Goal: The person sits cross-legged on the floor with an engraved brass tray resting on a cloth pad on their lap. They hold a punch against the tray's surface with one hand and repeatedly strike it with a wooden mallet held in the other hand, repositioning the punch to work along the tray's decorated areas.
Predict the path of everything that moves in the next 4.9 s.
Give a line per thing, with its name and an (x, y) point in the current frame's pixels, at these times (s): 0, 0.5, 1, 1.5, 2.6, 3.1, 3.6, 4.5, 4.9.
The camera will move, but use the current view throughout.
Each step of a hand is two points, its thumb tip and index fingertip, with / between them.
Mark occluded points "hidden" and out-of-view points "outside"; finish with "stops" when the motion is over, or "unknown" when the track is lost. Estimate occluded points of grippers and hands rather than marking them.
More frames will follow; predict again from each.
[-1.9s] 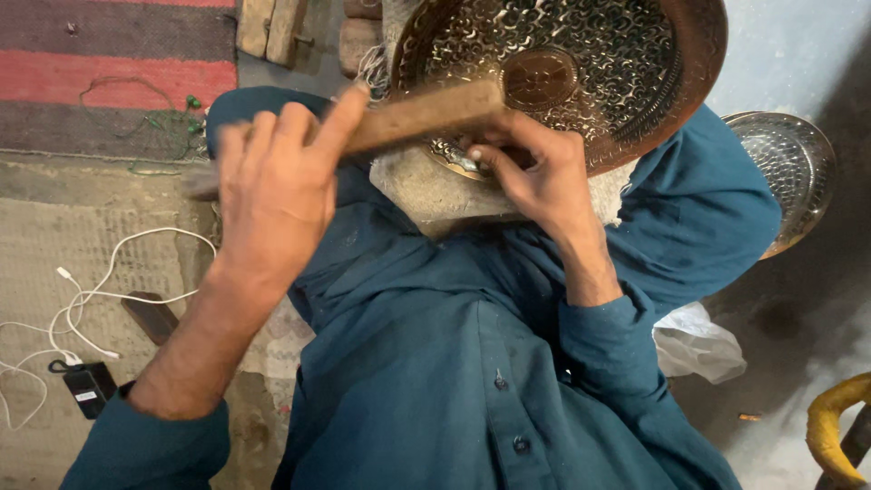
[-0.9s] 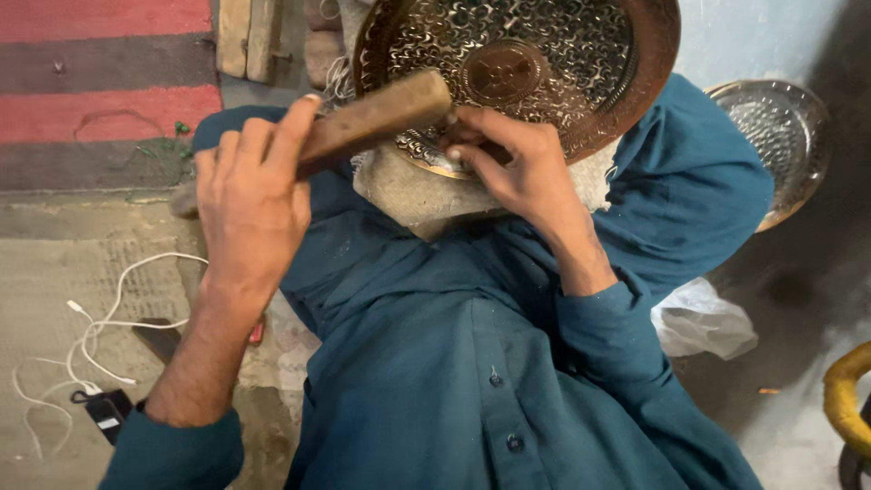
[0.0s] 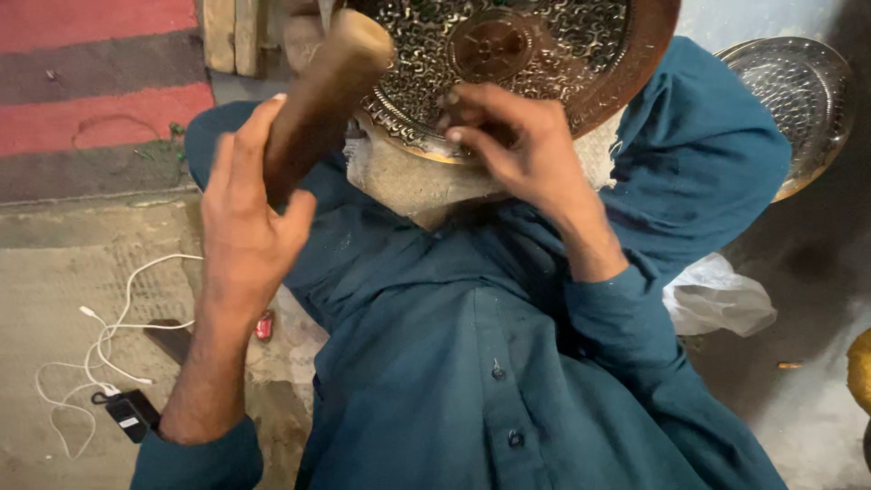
wooden mallet stick: (297, 139) (324, 135) (314, 123) (327, 128) (315, 135) (285, 139) (346, 163) (339, 134) (332, 130)
small metal punch: (450, 113) (455, 117) (451, 121) (446, 123) (441, 126) (439, 130) (465, 121) stops
left hand: (301, 187)/(278, 101) (330, 188)/(296, 108) (314, 188)/(296, 107) (302, 180)/(317, 105) (323, 175)/(294, 109) (309, 179)/(300, 110) (346, 206)/(331, 139) (325, 188)/(317, 105) (323, 182)/(314, 96)
right hand: (452, 133)/(453, 91) (458, 134)/(459, 96) (455, 138)/(455, 104) (455, 143)/(449, 105) (454, 145)/(445, 102) (451, 149)/(442, 110) (471, 143)/(469, 104) stops

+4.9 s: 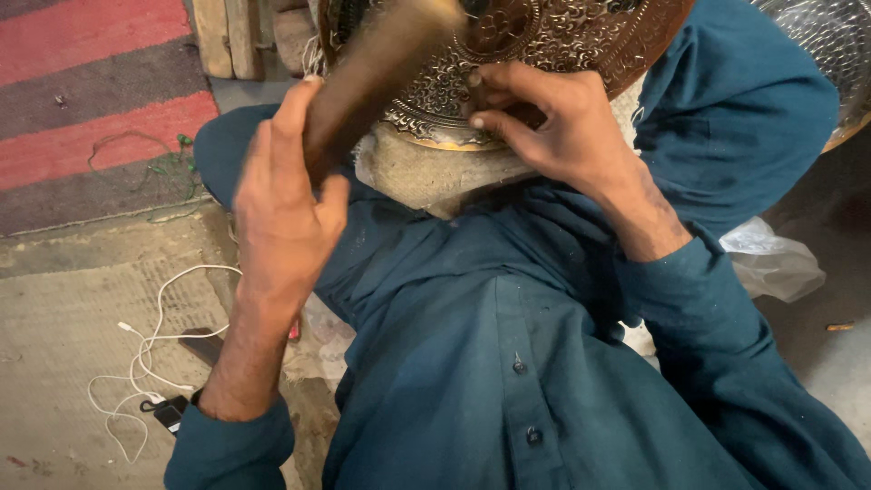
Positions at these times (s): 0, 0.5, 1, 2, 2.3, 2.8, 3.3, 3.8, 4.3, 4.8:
wooden mallet stick: (336, 122) (353, 133) (343, 124) (379, 156) (353, 132) (331, 126) (323, 120) (336, 127) (374, 144) (365, 142)
small metal punch: (474, 95) (477, 99) (471, 97) (487, 96) (489, 92) (490, 94) (490, 93) (487, 94) (494, 96) (486, 96)
left hand: (333, 179)/(314, 89) (327, 178)/(317, 98) (324, 179)/(323, 99) (372, 207)/(352, 134) (360, 188)/(325, 115) (346, 183)/(308, 102) (349, 177)/(325, 109) (346, 192)/(339, 117) (351, 188)/(333, 115) (350, 194)/(327, 113)
right hand: (478, 120)/(482, 75) (479, 125)/(483, 81) (481, 122)/(475, 81) (492, 118)/(491, 80) (493, 112)/(490, 72) (494, 114)/(492, 71) stops

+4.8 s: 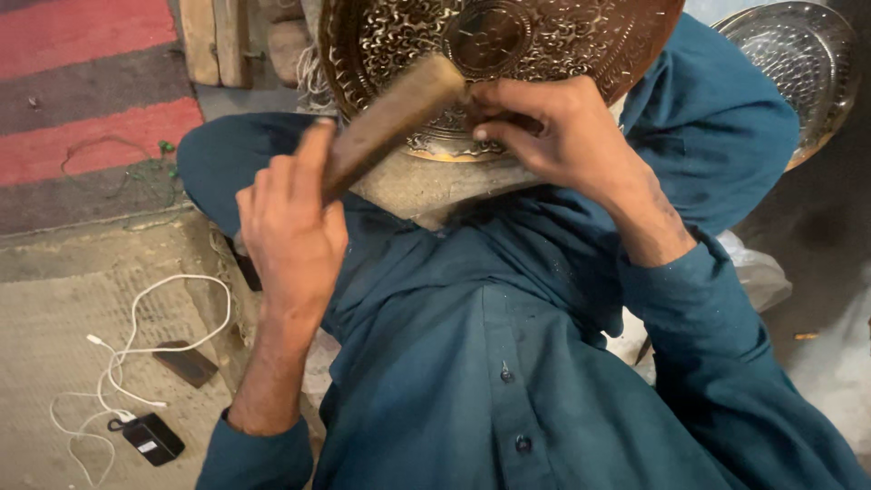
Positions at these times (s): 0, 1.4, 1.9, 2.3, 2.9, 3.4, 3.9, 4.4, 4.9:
wooden mallet stick: (354, 152) (347, 145) (383, 162) (360, 146) (380, 152) (365, 144) (361, 137) (369, 148) (360, 150)
small metal punch: (472, 110) (470, 112) (485, 107) (487, 105) (491, 108) (487, 103) (485, 105) (487, 102) (532, 92)
left hand: (337, 204)/(316, 123) (335, 187)/(314, 118) (370, 210)/(354, 143) (367, 202)/(337, 136) (354, 204)/(344, 128) (351, 195)/(330, 122) (351, 199)/(342, 126) (347, 196)/(329, 119) (359, 200)/(334, 132)
right hand: (483, 132)/(475, 96) (479, 128)/(472, 90) (492, 131)/(490, 96) (493, 127)/(490, 91) (494, 126)/(494, 94) (494, 127)/(490, 88) (495, 126)/(488, 89) (499, 127)/(491, 88) (531, 106)/(532, 72)

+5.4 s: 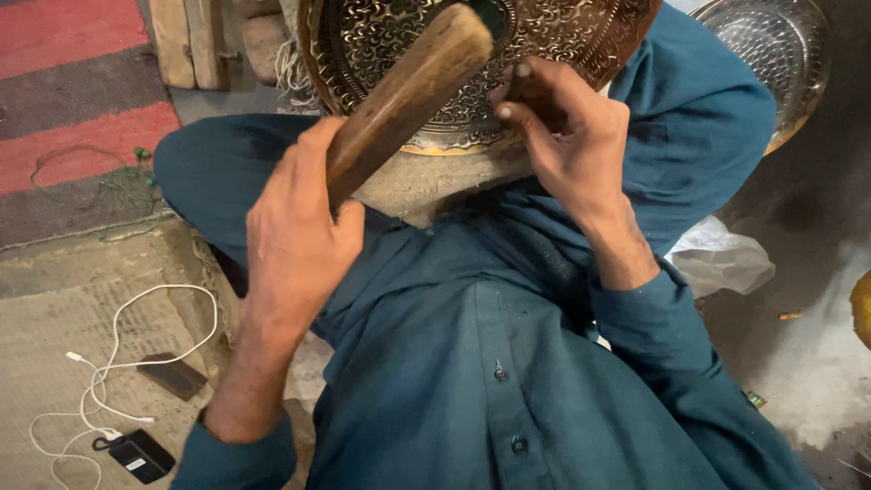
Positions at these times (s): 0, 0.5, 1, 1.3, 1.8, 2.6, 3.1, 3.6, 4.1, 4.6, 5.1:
wooden mallet stick: (361, 147) (377, 85) (373, 68) (365, 105) (362, 91) (367, 103) (378, 82) (362, 115) (371, 180) (375, 162) (360, 144)
small metal punch: (516, 86) (515, 79) (514, 76) (512, 83) (514, 76) (514, 86) (514, 83) (516, 82) (484, 80) stops
left hand: (345, 195)/(336, 116) (339, 152)/(344, 42) (323, 142)/(352, 28) (325, 129)/(363, 28) (318, 133)/(354, 36) (330, 127)/(354, 40) (329, 139)/(354, 54) (323, 146)/(353, 58) (387, 226)/(354, 169) (368, 214)/(347, 146) (350, 199)/(333, 125)
right hand: (510, 101)/(520, 66) (505, 99)/(518, 60) (507, 98)/(522, 54) (503, 102)/(516, 60) (506, 99)/(522, 58) (509, 101)/(521, 64) (510, 104)/(520, 65) (516, 102)/(524, 61) (497, 105)/(484, 68) (490, 106)/(483, 71) (490, 108)/(486, 70)

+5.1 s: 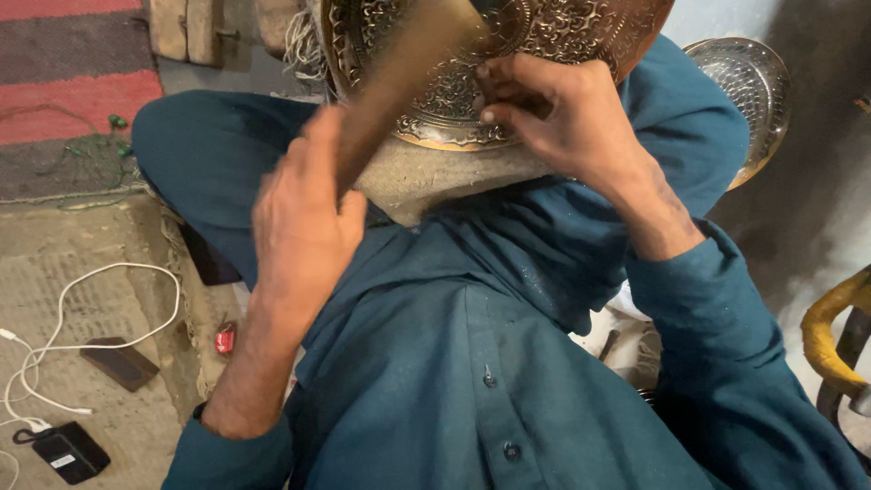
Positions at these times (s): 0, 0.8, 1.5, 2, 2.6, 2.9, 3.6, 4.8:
wooden mallet stick: (361, 133) (350, 117) (342, 113) (359, 127) (351, 123) (366, 113) (353, 138) (375, 140)
left hand: (343, 188)/(337, 110) (334, 169)/(313, 92) (333, 179)/(327, 100) (331, 177)/(317, 93) (348, 179)/(318, 103) (327, 180)/(326, 106) (351, 200)/(330, 130) (342, 190)/(326, 113)

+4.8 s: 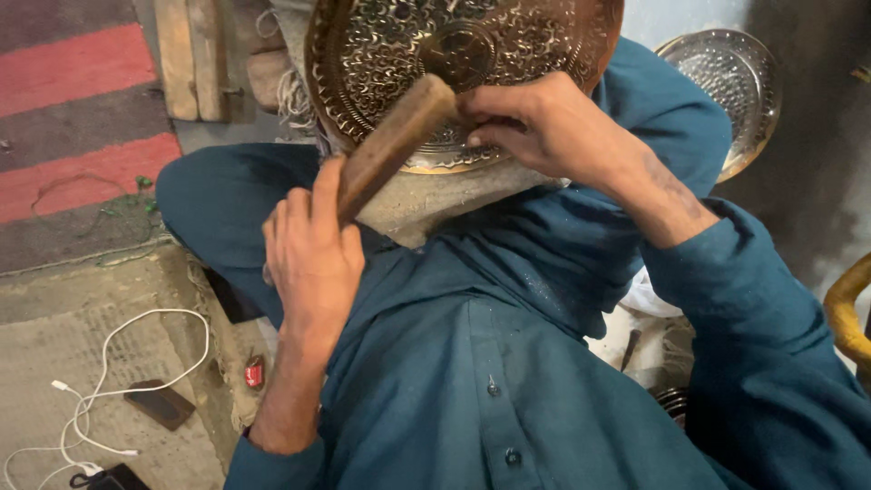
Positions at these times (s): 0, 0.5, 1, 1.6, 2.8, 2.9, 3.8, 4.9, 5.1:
wooden mallet stick: (365, 174) (357, 172) (256, 204) (263, 195) (291, 230) (338, 244) (367, 262) (324, 235) (318, 209)
small metal punch: (465, 117) (463, 114) outside outside outside outside (606, 74) (446, 128) (447, 125)
left hand: (344, 221)/(322, 153) (337, 223)/(320, 156) (302, 222)/(267, 198) (306, 213)/(263, 168) (335, 232)/(291, 191) (366, 248)/(337, 212) (315, 44)/outside (357, 263)/(321, 223) (346, 245)/(312, 194)
right hand: (474, 142)/(466, 115) (481, 141)/(468, 111) outside outside outside outside (590, 34)/(589, 41) (443, 149)/(439, 120) (442, 149)/(439, 106)

